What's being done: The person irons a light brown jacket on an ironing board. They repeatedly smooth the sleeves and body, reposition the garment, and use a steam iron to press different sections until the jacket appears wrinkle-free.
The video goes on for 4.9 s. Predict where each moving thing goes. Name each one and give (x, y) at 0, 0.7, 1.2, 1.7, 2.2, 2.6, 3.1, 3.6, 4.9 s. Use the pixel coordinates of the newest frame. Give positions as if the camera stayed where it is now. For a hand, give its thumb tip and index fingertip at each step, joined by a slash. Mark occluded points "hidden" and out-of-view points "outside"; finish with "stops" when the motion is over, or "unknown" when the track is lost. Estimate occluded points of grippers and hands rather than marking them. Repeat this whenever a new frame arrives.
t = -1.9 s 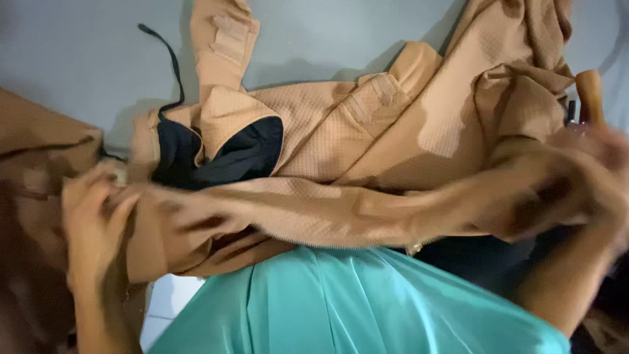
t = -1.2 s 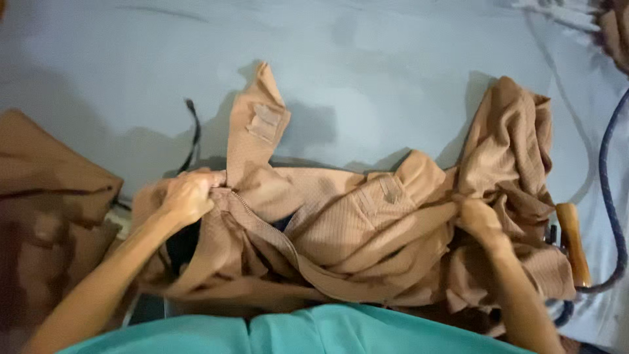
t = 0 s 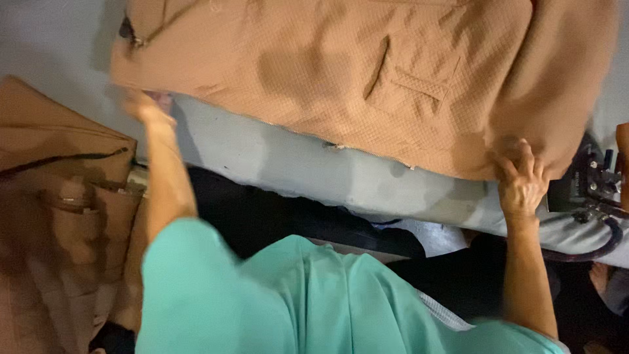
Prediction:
light brown jacket: (359, 69) (352, 69) (305, 71) (334, 90) (336, 88) (335, 91) (356, 84) (329, 88) (386, 28)
black steam iron with wooden handle: (592, 179) (592, 179) (592, 179) (592, 179) (606, 175) (606, 204) (399, 147) (427, 161) (331, 52)
left hand: (105, 78)/(128, 83) (201, 71)/(187, 75) (101, 88)/(67, 103) (304, 169)/(305, 134) (221, 154)/(217, 149) (223, 110)/(228, 115) (234, 107)/(236, 122) (219, 113)/(220, 123) (245, 119)/(245, 134)
right hand: (509, 164)/(503, 159) (558, 180)/(554, 169) (555, 184)/(556, 171) (555, 194)/(548, 186) (611, 158)/(619, 147) (608, 206)/(613, 196) (433, 138)/(425, 120) (439, 149)/(438, 127) (364, 32)/(355, 19)

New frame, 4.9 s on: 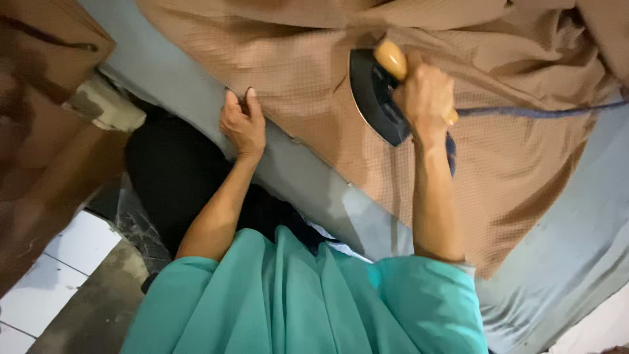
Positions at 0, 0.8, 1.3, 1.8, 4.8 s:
light brown jacket: (423, 84) (404, 48) (402, 55) (349, 46) hidden
black steam iron with wooden handle: (383, 93) (397, 122) (374, 37) outside (240, 71)
left hand: (251, 91)/(242, 106) outside outside outside unknown
right hand: (409, 81)/(408, 65) (415, 116)/(418, 94) (401, 28)/(404, 6) outside (244, 26)/(247, 6)

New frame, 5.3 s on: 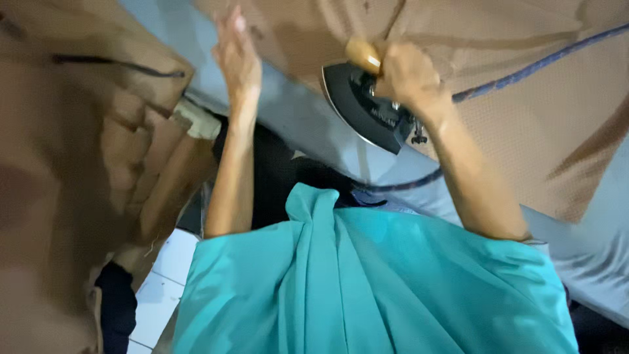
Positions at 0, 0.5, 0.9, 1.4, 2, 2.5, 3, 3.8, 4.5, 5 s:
light brown jacket: (462, 69) (462, 69) (462, 69) (485, 84) (382, 61) (503, 91) (472, 157) (447, 109) (388, 66) (414, 85)
black steam iron with wooden handle: (369, 103) (423, 159) (561, 232) (628, 258) (628, 258) (628, 258) (628, 258) (607, 246) (366, 114) (417, 101)
left hand: (239, 28)/(231, 8) (216, 64)/(206, 48) (212, 70)/(201, 59) (219, 50)/(200, 46) (214, 42)/(190, 46) (205, 24)/(184, 4) (144, 84)/(140, 66) (317, 81)/(318, 68) (300, 38)/(292, 9) (301, 41)/(298, 16)
right hand: (385, 69)/(379, 57) (419, 142)/(418, 127) (571, 222)/(581, 216) (543, 204)/(545, 206) (568, 231)/(572, 238) (562, 224)/(567, 220) (539, 282)/(545, 277) (606, 232)/(627, 233) (391, 98)/(387, 85) (437, 82)/(435, 71)

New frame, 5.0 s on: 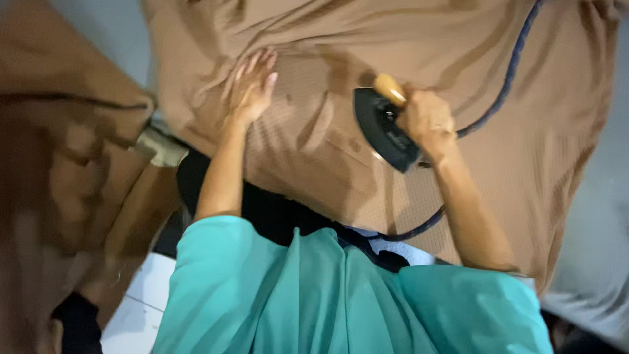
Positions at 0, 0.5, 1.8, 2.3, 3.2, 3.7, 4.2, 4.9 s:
light brown jacket: (378, 113) (350, 128) (373, 127) (347, 140) (381, 99) (395, 147) (376, 111) (374, 133)
black steam iron with wooden handle: (391, 126) (591, 172) (316, 60) (554, 147) outside stops
left hand: (276, 72)/(273, 49) (248, 101)/(245, 70) (255, 57)/(252, 58) (208, 67)/(205, 71) (265, 84)/(255, 67) (207, 123)/(195, 125) (330, 98)/(333, 79) (299, 96)/(288, 51)
right hand: (410, 107)/(408, 95) (618, 169)/outside (329, 45)/(323, 32) (569, 155)/(582, 142) (556, 244)/(559, 247) outside (594, 192)/(595, 188) (578, 172)/(603, 160)

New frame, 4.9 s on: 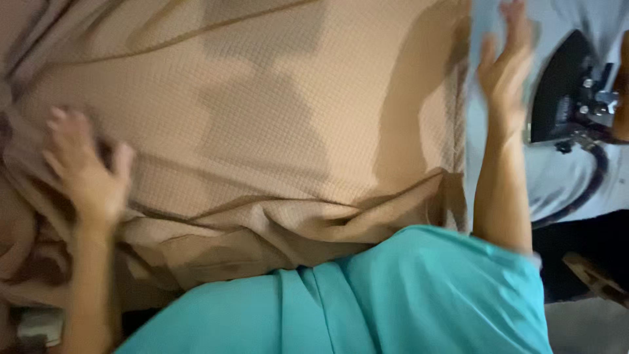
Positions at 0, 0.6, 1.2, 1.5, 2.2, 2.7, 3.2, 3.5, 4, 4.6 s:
light brown jacket: (241, 138) (222, 130) (222, 130) (222, 130) (240, 124) (212, 90) (223, 85) (218, 127) (217, 124) (253, 159)
black steam iron with wooden handle: (580, 93) (578, 85) (443, 39) outside (461, 125) (244, 82) (98, 125) (284, 108) (544, 102) (571, 114)
left hand: (134, 153)/(78, 118) (228, 216)/(189, 181) (238, 229)/(194, 191) (242, 233)/(194, 197) (142, 169)/(98, 147) (83, 180)/(25, 159) (103, 197)/(60, 176) (80, 218)/(32, 200) (48, 217)/(6, 221) outside
right hand: (478, 43)/(496, 16) (607, 64)/(618, 51) (480, 15)/outside outside (487, 88)/(488, 78) (284, 36)/(265, 13) (105, 69)/(97, 60) (317, 64)/(293, 43) (528, 97)/(549, 78) (612, 247)/(604, 238)

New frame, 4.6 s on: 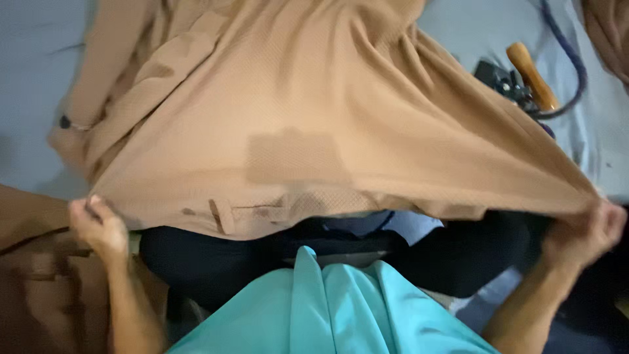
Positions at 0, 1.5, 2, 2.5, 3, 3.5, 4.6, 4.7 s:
light brown jacket: (295, 118) (295, 127) (294, 132) (294, 136) (278, 135) (279, 127) (299, 128) (299, 128)
black steam iron with wooden handle: (511, 87) (511, 87) (511, 87) (511, 87) (511, 87) (509, 98) (462, 11) (461, 11)
left hand: (95, 199)/(101, 208) (165, 102)/(137, 85) unknown
right hand: (596, 203)/(589, 199) (473, 21)/(481, 16) unknown

